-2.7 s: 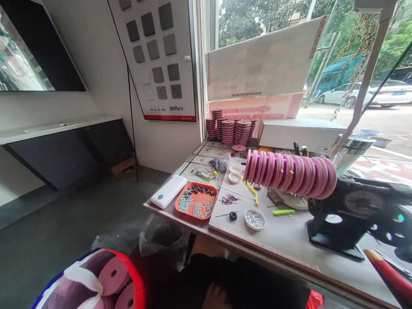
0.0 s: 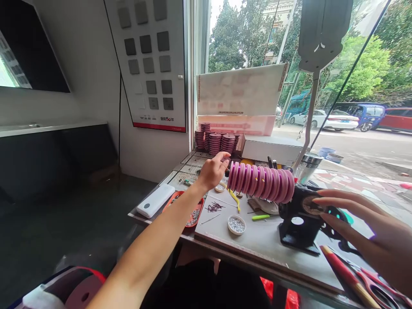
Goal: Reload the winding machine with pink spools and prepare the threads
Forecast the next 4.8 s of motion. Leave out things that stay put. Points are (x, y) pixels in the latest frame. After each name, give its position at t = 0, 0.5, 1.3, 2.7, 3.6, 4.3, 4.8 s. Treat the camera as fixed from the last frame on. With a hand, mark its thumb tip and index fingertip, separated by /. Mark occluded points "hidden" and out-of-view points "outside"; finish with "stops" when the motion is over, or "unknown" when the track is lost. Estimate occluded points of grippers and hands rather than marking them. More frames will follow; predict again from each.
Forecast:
right hand: (327, 218)/(315, 206) (324, 216)/(313, 206) (277, 182)/(271, 167) (277, 194)/(277, 165) (248, 174)/(251, 167) (248, 164)/(252, 172) (248, 167)/(253, 171)

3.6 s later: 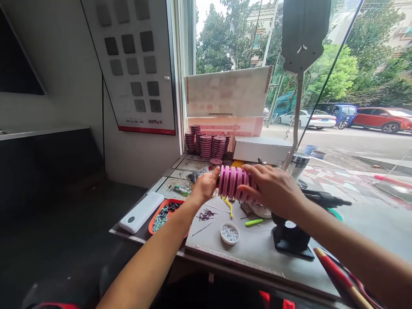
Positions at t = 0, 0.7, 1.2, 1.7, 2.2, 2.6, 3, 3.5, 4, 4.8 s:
right hand: (239, 182)/(243, 173) (239, 171)/(243, 178) (239, 175)/(244, 177) (241, 196)/(246, 174) (238, 165)/(246, 183) (236, 200)/(246, 178) (234, 162)/(242, 181) (237, 201)/(247, 179) (233, 162)/(244, 180) (237, 170)/(246, 180)

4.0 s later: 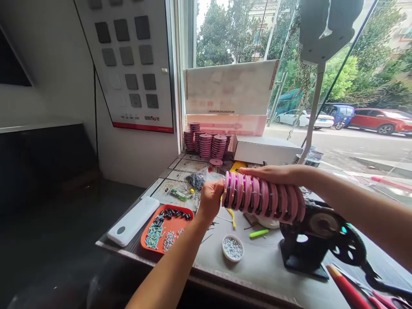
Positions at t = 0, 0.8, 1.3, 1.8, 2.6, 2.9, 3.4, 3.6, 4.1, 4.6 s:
left hand: (223, 176)/(225, 200) (220, 177)/(220, 199) (223, 186)/(225, 189) (224, 186)/(228, 190) (225, 180)/(223, 197) (224, 181)/(228, 179) (224, 179)/(224, 174) (224, 177)/(225, 178) (224, 180)/(225, 169) (224, 180)/(225, 173)
right hand: (240, 168)/(251, 188) (244, 178)/(253, 188) (242, 174)/(249, 191) (240, 175)/(259, 193) (239, 173)/(255, 191) (240, 170)/(253, 190) (241, 170)/(257, 189) stops

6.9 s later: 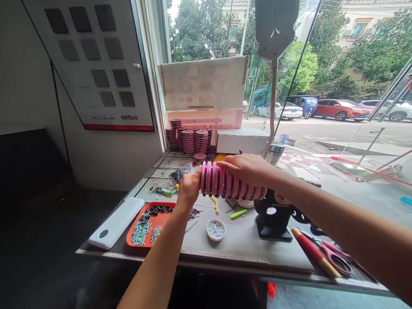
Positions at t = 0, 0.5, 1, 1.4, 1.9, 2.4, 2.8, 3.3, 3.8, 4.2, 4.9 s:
right hand: (216, 163)/(226, 172) (216, 164)/(226, 170) (215, 158)/(226, 172) (218, 179)/(228, 167) (216, 165)/(226, 174) (218, 169)/(227, 172) (218, 166)/(226, 173) (218, 162)/(228, 175) (215, 161)/(226, 178) (219, 181)/(229, 168) (216, 162)/(226, 177)

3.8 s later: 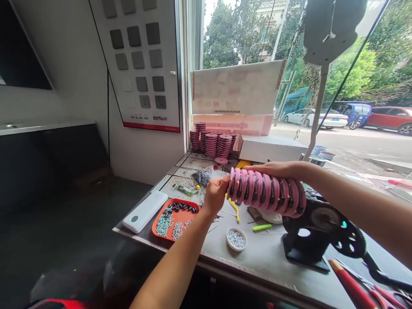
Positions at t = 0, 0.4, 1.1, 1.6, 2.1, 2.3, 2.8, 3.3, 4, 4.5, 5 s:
left hand: (230, 174)/(229, 195) (231, 173)/(228, 193) (229, 172)/(228, 193) (228, 174)/(228, 194) (222, 176)/(225, 191) (228, 192)/(227, 194) (226, 198)/(222, 196) (227, 199)/(222, 201) (250, 214)/(243, 209) (246, 210)/(239, 224) (255, 228)/(252, 247)
right hand: (244, 166)/(253, 185) (248, 186)/(258, 175) (244, 167)/(252, 183) (249, 170)/(254, 178) (248, 167)/(251, 178) (249, 167)/(251, 178) (249, 168)/(252, 175) (249, 168)/(251, 174) (251, 174)/(259, 177) stops

